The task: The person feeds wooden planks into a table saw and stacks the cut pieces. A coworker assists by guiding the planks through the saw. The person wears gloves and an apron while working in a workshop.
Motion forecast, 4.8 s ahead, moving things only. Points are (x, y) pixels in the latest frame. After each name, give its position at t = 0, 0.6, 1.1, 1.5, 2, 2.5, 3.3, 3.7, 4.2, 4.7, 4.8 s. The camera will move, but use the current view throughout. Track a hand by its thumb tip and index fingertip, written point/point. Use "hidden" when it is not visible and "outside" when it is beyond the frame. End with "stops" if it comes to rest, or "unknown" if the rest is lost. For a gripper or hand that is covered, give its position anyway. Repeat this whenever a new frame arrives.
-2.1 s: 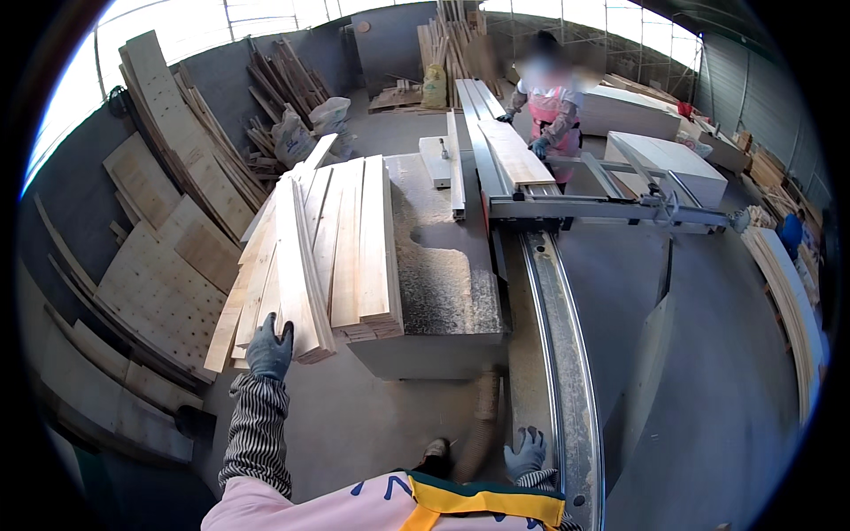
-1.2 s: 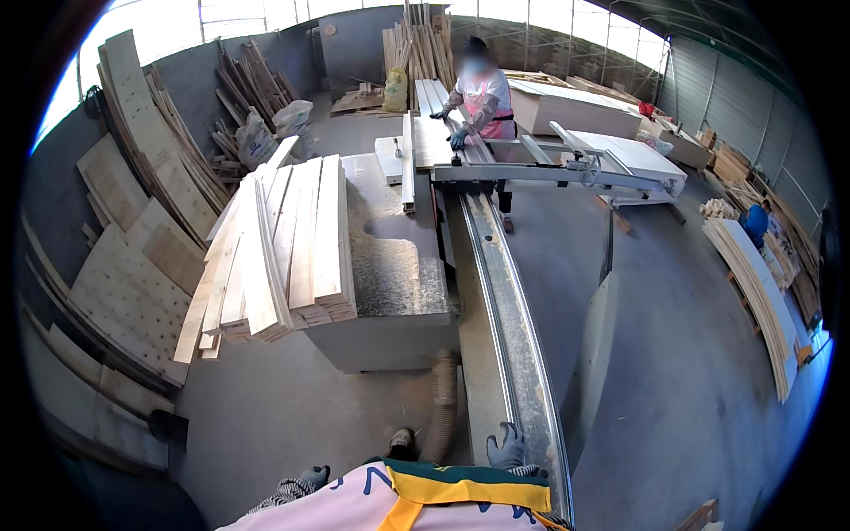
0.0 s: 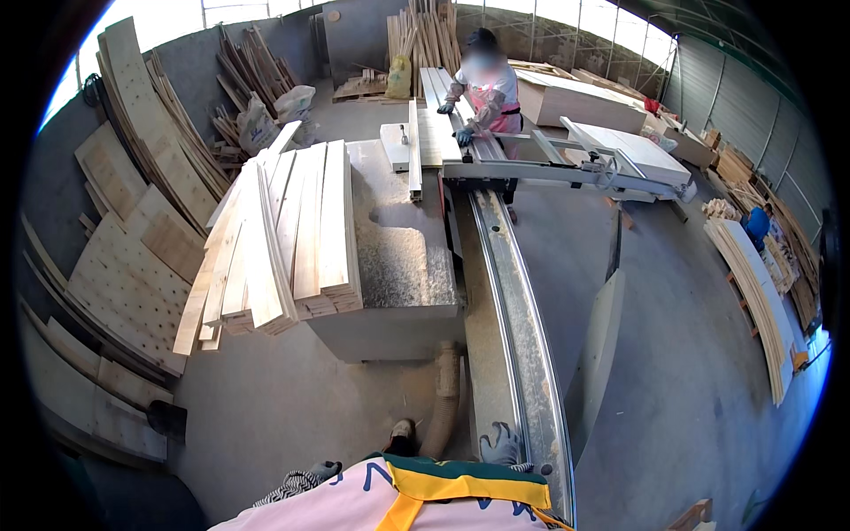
light wooden plank: hidden hidden (420, 163) (420, 163) (428, 180) (434, 217) (439, 278) (420, 260) (279, 208) (246, 219) (247, 218)
light wooden plank: (441, 135) (441, 135) (441, 135) (429, 150) (443, 159) (456, 191) (481, 245) (423, 116) stops
metal sliding saw table with crosscut fence: (502, 162) (502, 162) (502, 162) (502, 162) (494, 187) (517, 224) (551, 289) (562, 301) (524, 249) (487, 154) (487, 154)
left hand: (338, 466)/(335, 471) (336, 467)/(332, 472) (335, 467)/(333, 471) (333, 444)/(331, 449) (366, 402)/(365, 407) (420, 306)/(431, 318) (436, 381)/(435, 391) (398, 398)/(397, 401) (273, 325)/(280, 335) (237, 278)/(243, 302) (239, 278)/(242, 305)
right hand: (483, 439)/(497, 424) (478, 430)/(491, 415) (468, 287)/(478, 267) (457, 231)/(464, 214) (461, 264)/(473, 249) (467, 318)/(478, 297) (465, 409)/(475, 383) (463, 403)/(475, 380) (460, 341)/(471, 313) (466, 347)/(478, 312) (469, 362)/(483, 329)

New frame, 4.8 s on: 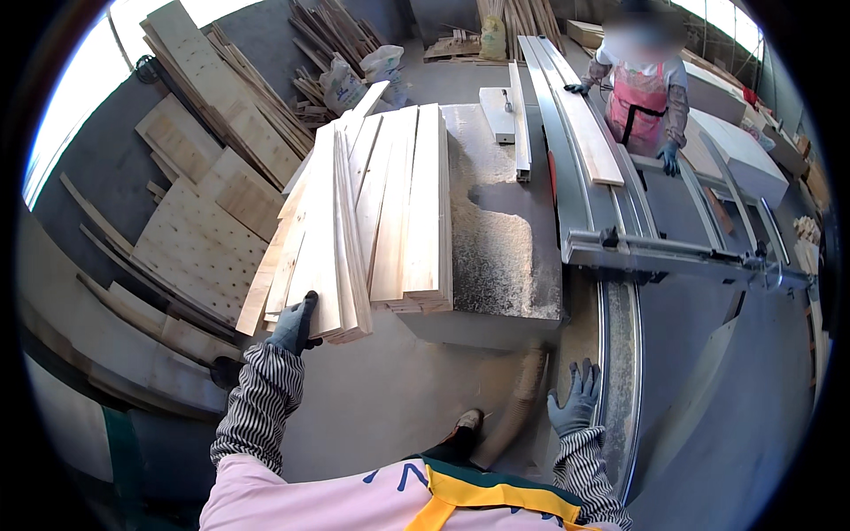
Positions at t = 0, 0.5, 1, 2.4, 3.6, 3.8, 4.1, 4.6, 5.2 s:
light wooden plank: (588, 134) (588, 134) (588, 134) (588, 134) (588, 134) (588, 134) (588, 134) (588, 134) (499, 115)
metal sliding saw table with crosscut fence: (627, 212) (627, 212) (627, 212) (627, 212) (627, 212) (627, 212) (627, 212) (627, 212) (596, 176)
left hand: (312, 289)/(317, 311) (315, 291)/(315, 316) (323, 361)/(329, 385) (399, 448)/(392, 457) (398, 454)/(391, 464) (397, 454)/(391, 465) (396, 458)/(390, 470) (397, 448)/(393, 463) (395, 425)/(394, 444)
right hand: (553, 397)/(576, 365) (527, 436)/(549, 408) (525, 440)/(550, 416) (539, 476)/(565, 459) (531, 474)/(556, 454) (529, 471)/(554, 451) (543, 443)/(567, 419) (573, 269)/(585, 243) (566, 221)/(577, 208)

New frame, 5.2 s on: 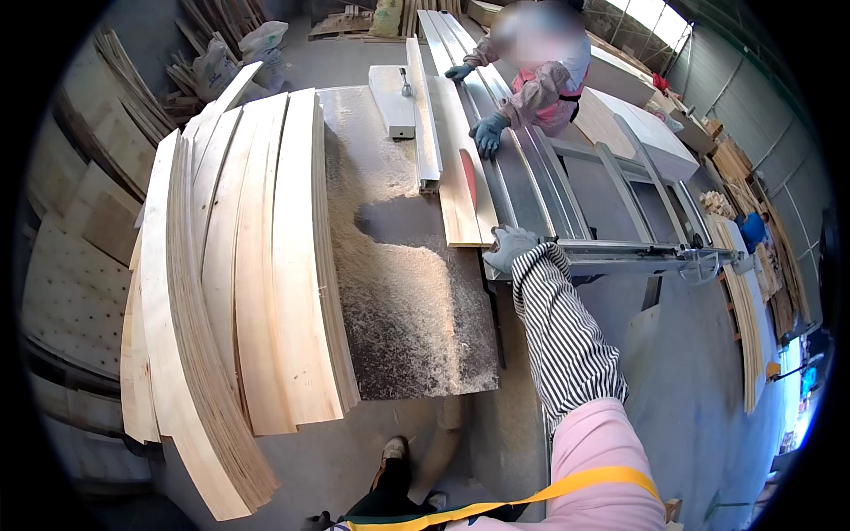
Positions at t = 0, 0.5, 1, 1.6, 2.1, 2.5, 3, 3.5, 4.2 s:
light wooden plank: (452, 159) (480, 178) (503, 211) (512, 225) (513, 241) (515, 251) (511, 267) (510, 263) (488, 260)
narrow wooden strip: (475, 162) (487, 177) (496, 195) (505, 216) (510, 231) (509, 239) (505, 247) stops
metal sliding saw table with crosscut fence: (547, 212) (565, 228) (571, 246) (570, 265) (571, 280) (570, 288) (563, 303) stops
left hand: (329, 501)/(335, 515) (350, 486)/(354, 499) (417, 441)/(417, 438) (461, 309)/(450, 304) (458, 329)/(445, 323) (458, 343)/(447, 334) (460, 357)/(446, 347) (461, 384)/(448, 381) (461, 330)/(472, 337)
right hand: (489, 254)/(501, 233) (494, 286)/(505, 265) (500, 310)/(508, 288) (499, 336)/(508, 307) (495, 358)/(508, 327) (489, 370)/(507, 341) (479, 347)/(499, 321) (448, 345)/(477, 309) (453, 368)/(480, 330)

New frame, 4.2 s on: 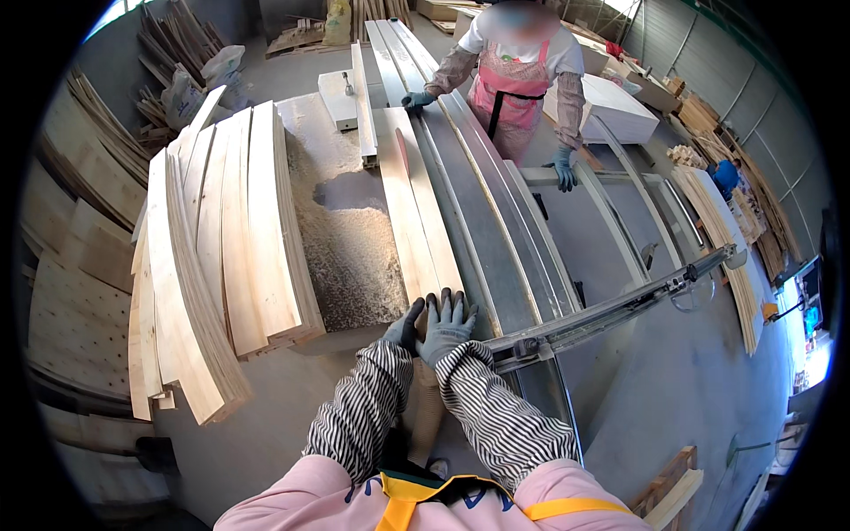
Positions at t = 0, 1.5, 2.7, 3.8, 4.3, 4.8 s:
light wooden plank: (402, 212) (390, 243) (211, 220) (236, 236) (316, 234) (316, 234)
narrow wooden strip: (429, 210) (434, 253) (394, 347) (210, 291) (83, 300) (96, 289)
left hand: (420, 296)/(434, 302) (426, 368)/(427, 371) (182, 387)/(202, 380) (167, 393)/(191, 410) (120, 396)/(135, 401) (115, 420)/(125, 427)
right hand: (416, 330)/(435, 292) (446, 366)/(473, 329) (423, 500)/(437, 476) (293, 490)/(300, 461) (158, 468)/(157, 442) (111, 343)/(118, 339)

